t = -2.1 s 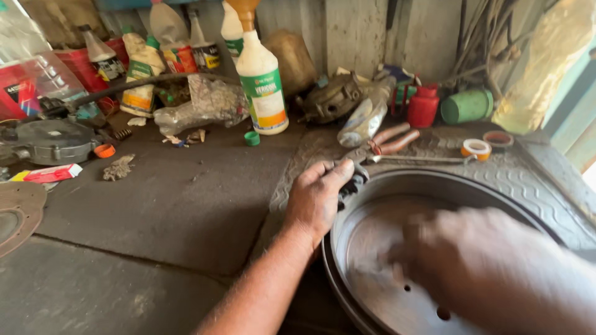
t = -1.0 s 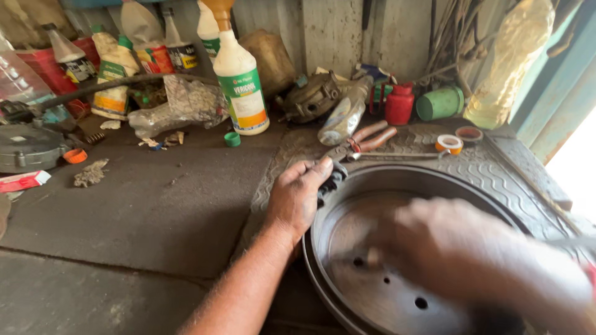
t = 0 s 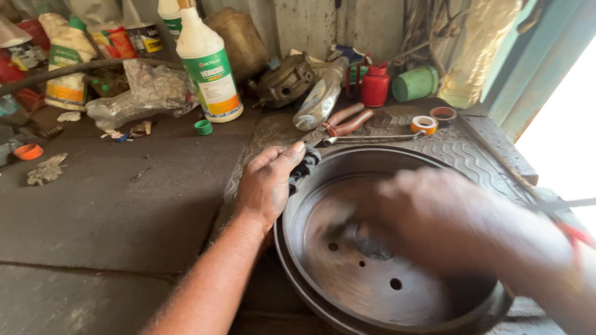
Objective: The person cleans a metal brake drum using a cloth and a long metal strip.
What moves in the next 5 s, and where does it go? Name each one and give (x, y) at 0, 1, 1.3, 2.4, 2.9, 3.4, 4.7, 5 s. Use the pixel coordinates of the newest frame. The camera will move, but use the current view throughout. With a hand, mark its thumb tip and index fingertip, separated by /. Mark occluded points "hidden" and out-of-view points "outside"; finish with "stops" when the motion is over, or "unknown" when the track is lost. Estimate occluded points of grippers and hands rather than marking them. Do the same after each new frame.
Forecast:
long flat metal strip: (503, 210) (490, 195) (496, 201) (507, 212) (487, 204) (498, 234) (485, 213) (486, 212)
right hand: (372, 224)/(385, 215) (358, 225)/(344, 206) (370, 233)/(362, 223) (369, 243)/(359, 229) (360, 245)/(361, 238) (360, 266)/(360, 268) (372, 263)/(379, 265) (372, 255)/(378, 259)

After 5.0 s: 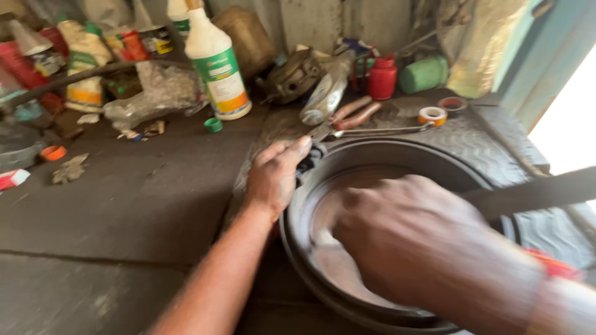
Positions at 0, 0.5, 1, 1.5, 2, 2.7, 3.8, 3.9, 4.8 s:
round metal brake drum: (400, 234) (391, 238) (387, 233) (380, 233) (388, 231) (393, 231) (393, 234) (390, 234) (388, 234)
dark cloth rag: (311, 158) (311, 165) (293, 169) (293, 164) (288, 140) stops
long flat metal strip: (480, 205) (510, 195) (496, 168) (501, 173) (472, 204) (492, 223) (474, 209) (483, 209) (487, 222)
left hand: (303, 144)/(306, 158) (311, 147)/(306, 160) (303, 187)/(282, 182) (299, 180)/(281, 182) (301, 150)/(296, 166) (302, 151)/(298, 170) (301, 152)/(292, 178) (302, 150)/(295, 173) (300, 152)/(298, 173)
right hand: (369, 248)/(375, 252) (366, 205)/(351, 188) (420, 170)/(431, 158) (430, 180)/(440, 172) (389, 229)/(386, 191) (375, 256)/(375, 260) (365, 251)/(359, 254) (362, 255)/(354, 255) (369, 264)/(344, 257)

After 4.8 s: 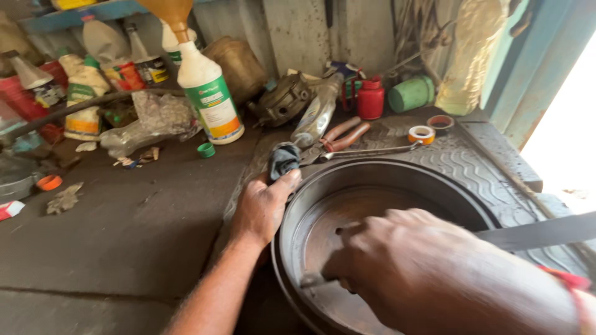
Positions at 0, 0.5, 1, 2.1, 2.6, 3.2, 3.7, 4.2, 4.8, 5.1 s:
round metal brake drum: (389, 253) (394, 254) (396, 252) stops
dark cloth rag: (284, 161) (284, 160) (286, 158) (285, 159) (285, 161) (285, 160) (284, 162) (287, 159) (286, 159) (298, 181)
long flat metal strip: (489, 242) (473, 232) (473, 230) (461, 217) (461, 221) (473, 232) (484, 231) (506, 224) (475, 226) (553, 186)
left hand: (296, 172)/(296, 193) (296, 172)/(293, 198) (297, 171)/(293, 193) (294, 172)/(294, 185) (296, 172)/(295, 189) (295, 173)/(294, 192) (297, 173)/(293, 194) (299, 171)/(299, 193) (300, 170)/(298, 187) (311, 194)/(290, 203)
right hand: (369, 289)/(344, 281) (358, 271)/(362, 275) (363, 272)/(356, 268) (351, 239)/(334, 236) (347, 255)/(331, 249) (362, 282)/(334, 279) (369, 285)/(358, 281) (382, 280)/(374, 282) (362, 252)/(368, 250) (405, 176)/(411, 137)

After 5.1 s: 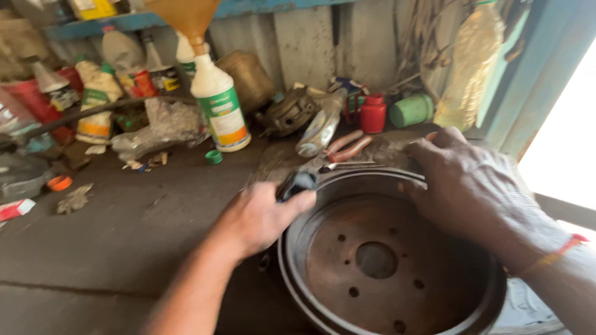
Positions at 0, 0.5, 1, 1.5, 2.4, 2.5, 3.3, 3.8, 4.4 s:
round metal brake drum: (391, 256) (378, 251) (377, 257) (382, 251) (383, 258) (382, 255) (382, 256) (378, 257) (384, 257)
dark cloth rag: (297, 185) (277, 159) (295, 173) (285, 163) stops
long flat metal strip: (531, 194) (504, 186) (476, 216) (441, 219) (447, 236) (460, 245) (447, 227) (434, 214) (445, 223)
left hand: (309, 198)/(289, 207) (299, 176)/(279, 173) (302, 190)/(290, 184) (292, 177)/(286, 186) stops
right hand: (398, 183)/(403, 146) (422, 215)/(443, 193) (377, 237)/(358, 200) (332, 241)/(315, 222) (335, 265)/(323, 259) (349, 284)/(337, 281) (339, 254)/(325, 247) (332, 252)/(315, 240) (332, 264)/(316, 248)

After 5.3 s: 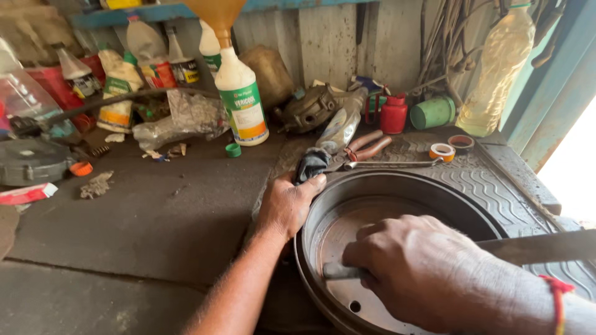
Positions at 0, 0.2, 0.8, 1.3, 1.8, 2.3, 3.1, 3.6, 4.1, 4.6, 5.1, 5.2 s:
round metal brake drum: (406, 258) (406, 259) (402, 254) (402, 254) (419, 252) (422, 250) (423, 249) (419, 249) (426, 249) (423, 247) stops
dark cloth rag: (312, 165) (313, 166) (311, 165) (308, 194) (313, 165) (325, 171) stops
long flat metal strip: (489, 251) (487, 242) (529, 226) (523, 204) (563, 215) (522, 231) (498, 228) (494, 223) (505, 248) (511, 237) (529, 235) (519, 238)
left hand: (322, 178)/(316, 187) (324, 179)/(317, 189) (322, 177)/(315, 185) (319, 215)/(308, 223) (323, 182)/(311, 207) (332, 184)/(324, 201) (332, 184)/(327, 207) (332, 183)/(331, 204) (334, 185)/(330, 205) (333, 184)/(328, 206) stops
right hand: (367, 273)/(361, 261) (372, 275)/(360, 264) (410, 299)/(388, 289) (438, 200)/(446, 172) (479, 212)/(500, 199) (386, 233)/(375, 210) (377, 255)/(366, 249) (380, 253)/(360, 249) (376, 240)/(368, 231) (385, 263)/(376, 260) (378, 272)/(366, 266) (380, 273)/(367, 266)

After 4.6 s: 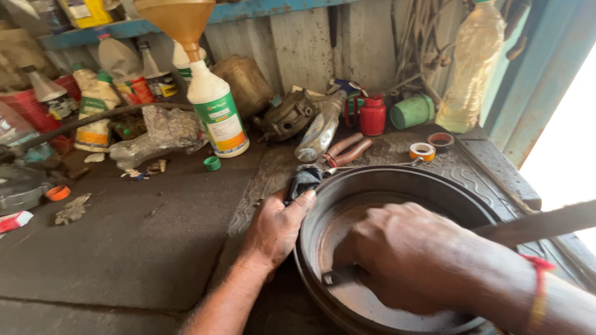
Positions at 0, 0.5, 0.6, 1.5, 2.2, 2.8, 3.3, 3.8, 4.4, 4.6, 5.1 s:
dark cloth rag: (304, 182) (302, 180) (302, 182) (309, 175) (398, 180) hidden hidden hidden (420, 249) (381, 239) (420, 305)
long flat metal strip: (489, 237) (506, 235) (496, 239) (463, 200) (516, 204) (524, 211) (525, 213) (518, 200) (515, 205) (517, 203) (519, 211)
left hand: (311, 192)/(310, 215) (310, 191)/(308, 213) (309, 192)/(308, 212) (304, 182)/(299, 154) (364, 186)/(377, 168) (338, 265)/(336, 257) (369, 212)/(368, 206) (340, 264)/(337, 247) (415, 264)/(411, 257) (361, 213)/(364, 208) (423, 328)/(411, 308)
right hand: (366, 272)/(358, 270) (358, 283)/(348, 276) (361, 283)/(349, 276) (352, 163)/(358, 147) (420, 158)/(424, 146) (427, 164)/(421, 144) (426, 165)/(420, 147) (426, 168)/(422, 144) (424, 168)/(414, 144) (421, 164)/(416, 144) (425, 163)/(420, 145)

